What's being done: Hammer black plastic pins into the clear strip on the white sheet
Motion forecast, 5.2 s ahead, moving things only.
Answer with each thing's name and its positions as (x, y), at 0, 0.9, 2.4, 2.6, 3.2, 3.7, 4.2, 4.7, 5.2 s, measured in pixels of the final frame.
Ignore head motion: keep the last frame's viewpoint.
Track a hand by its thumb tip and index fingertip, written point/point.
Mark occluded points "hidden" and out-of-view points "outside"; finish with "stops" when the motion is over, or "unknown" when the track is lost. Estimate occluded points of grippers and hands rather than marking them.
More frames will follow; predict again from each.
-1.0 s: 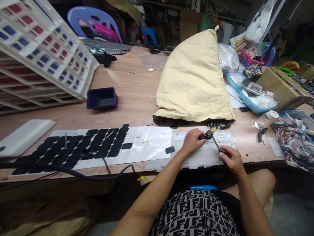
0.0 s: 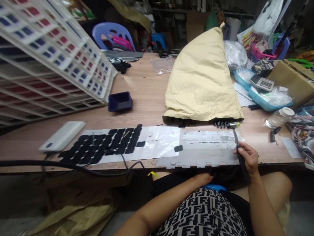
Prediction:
small hammer with yellow tip and black grip: (239, 150) (231, 144) (234, 144) (235, 143) (235, 144) (235, 144) (235, 145) (226, 146) (224, 149)
black plastic clip: hidden (181, 129) (211, 137) (220, 150) hidden hidden hidden hidden hidden
left hand: (215, 175)/(214, 170) (184, 131)/(181, 132) (212, 138)/(211, 136) (219, 155)/(220, 152) (223, 191)/(226, 182) (195, 119)/(189, 119) (209, 139)/(210, 137) (212, 137)/(212, 135) (213, 137)/(213, 135)
right hand: (239, 148)/(236, 143) (230, 149)/(231, 142) (233, 149)/(234, 138) (234, 148)/(235, 138) (234, 149)/(235, 139) (234, 149)/(234, 140) (235, 149)/(235, 140) (228, 153)/(226, 143) (225, 153)/(222, 144)

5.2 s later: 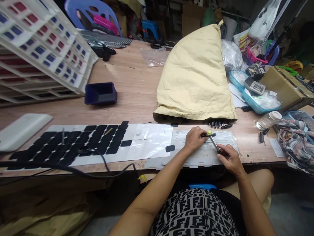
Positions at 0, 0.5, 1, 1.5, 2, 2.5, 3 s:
small hammer with yellow tip and black grip: (218, 149) (229, 142) (229, 143) (228, 142) (228, 142) (226, 143) (224, 151)
black plastic clip: (207, 135) (223, 162) hidden hidden hidden hidden hidden
black plastic clip: hidden hidden hidden hidden (193, 133) (206, 136) (206, 136)
left hand: (207, 137)/(207, 135) (220, 163)/(221, 161) (211, 183)/(213, 171) (183, 118)/(182, 121) (191, 136)/(189, 137) (206, 138)/(205, 135) (206, 138)/(206, 136)
right hand: (219, 154)/(216, 145) (228, 145)/(228, 138) (227, 146)/(228, 138) (227, 145)/(228, 138) (227, 146)/(227, 138) (227, 147)/(226, 139) (224, 155)/(222, 146)

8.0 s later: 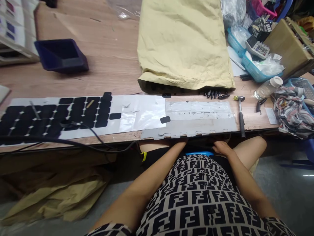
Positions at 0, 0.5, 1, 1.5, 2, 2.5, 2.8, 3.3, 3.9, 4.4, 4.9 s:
small hammer with yellow tip and black grip: (241, 116) (241, 116) (241, 116) (241, 116) (241, 116) (242, 117) (245, 117) (224, 122) (222, 119) (216, 121) (231, 116)
black plastic clip: hidden hidden hidden hidden hidden (183, 100) (202, 109) (205, 108) stops
right hand: (213, 148)/(209, 144) (211, 153)/(208, 151) (207, 143)/(207, 143) (207, 148)/(214, 153) (228, 132)/(225, 129) (240, 119)/(244, 120) (241, 121)/(245, 121) (223, 126)/(224, 120) (222, 124)/(221, 112) (218, 126)/(215, 114) (231, 115)/(232, 109)

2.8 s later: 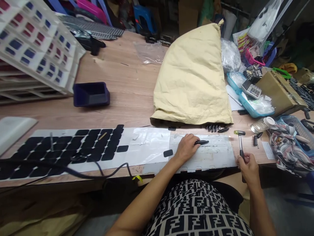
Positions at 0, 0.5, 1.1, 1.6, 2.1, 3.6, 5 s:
small hammer with yellow tip and black grip: (241, 151) (222, 156) (220, 154) (215, 156) (229, 149) (232, 149) (225, 149)
left hand: (198, 145)/(199, 142) (202, 143)/(202, 140) stops
right hand: (238, 155)/(242, 155) (221, 161)/(222, 154) (220, 160)/(219, 148) (216, 163)/(213, 150) (228, 151)/(229, 142) (233, 149)/(232, 140) (225, 156)/(225, 145)

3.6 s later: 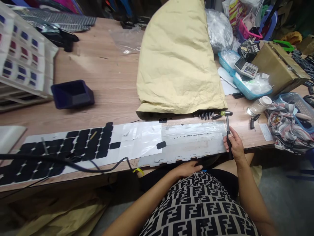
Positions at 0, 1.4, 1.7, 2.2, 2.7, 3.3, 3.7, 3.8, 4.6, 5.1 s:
small hammer with yellow tip and black grip: (229, 134) (221, 135) (214, 138) (207, 139) (230, 132) stops
black plastic clip: hidden (198, 127) (197, 127) (197, 127) (204, 139) hidden hidden hidden hidden hidden
right hand: (228, 134)/(228, 126) (220, 141)/(220, 130) (215, 145)/(212, 132) (210, 146)/(207, 133) (228, 133)/(226, 129) (227, 135)/(225, 129) stops

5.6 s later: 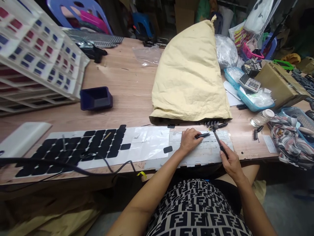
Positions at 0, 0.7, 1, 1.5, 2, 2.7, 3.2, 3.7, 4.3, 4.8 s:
small hammer with yellow tip and black grip: (221, 146) (214, 148) (228, 141) (229, 140) (230, 141) (229, 140) (229, 141) (221, 145) (210, 151) (230, 144)
black plastic clip: hidden hidden hidden hidden hidden hidden (200, 137) (201, 137) (200, 137) (215, 164)
left hand: (202, 137)/(201, 135) (203, 137)/(201, 136) (204, 143)/(204, 141) (206, 171)/(206, 170) (204, 171)/(202, 168) (195, 119)/(193, 121) (199, 138)/(199, 136) (201, 139)/(200, 137) (201, 139)/(201, 138) (209, 164)/(212, 161)
right hand: (221, 152)/(219, 140) (216, 153)/(212, 142) (227, 144)/(228, 135) stops

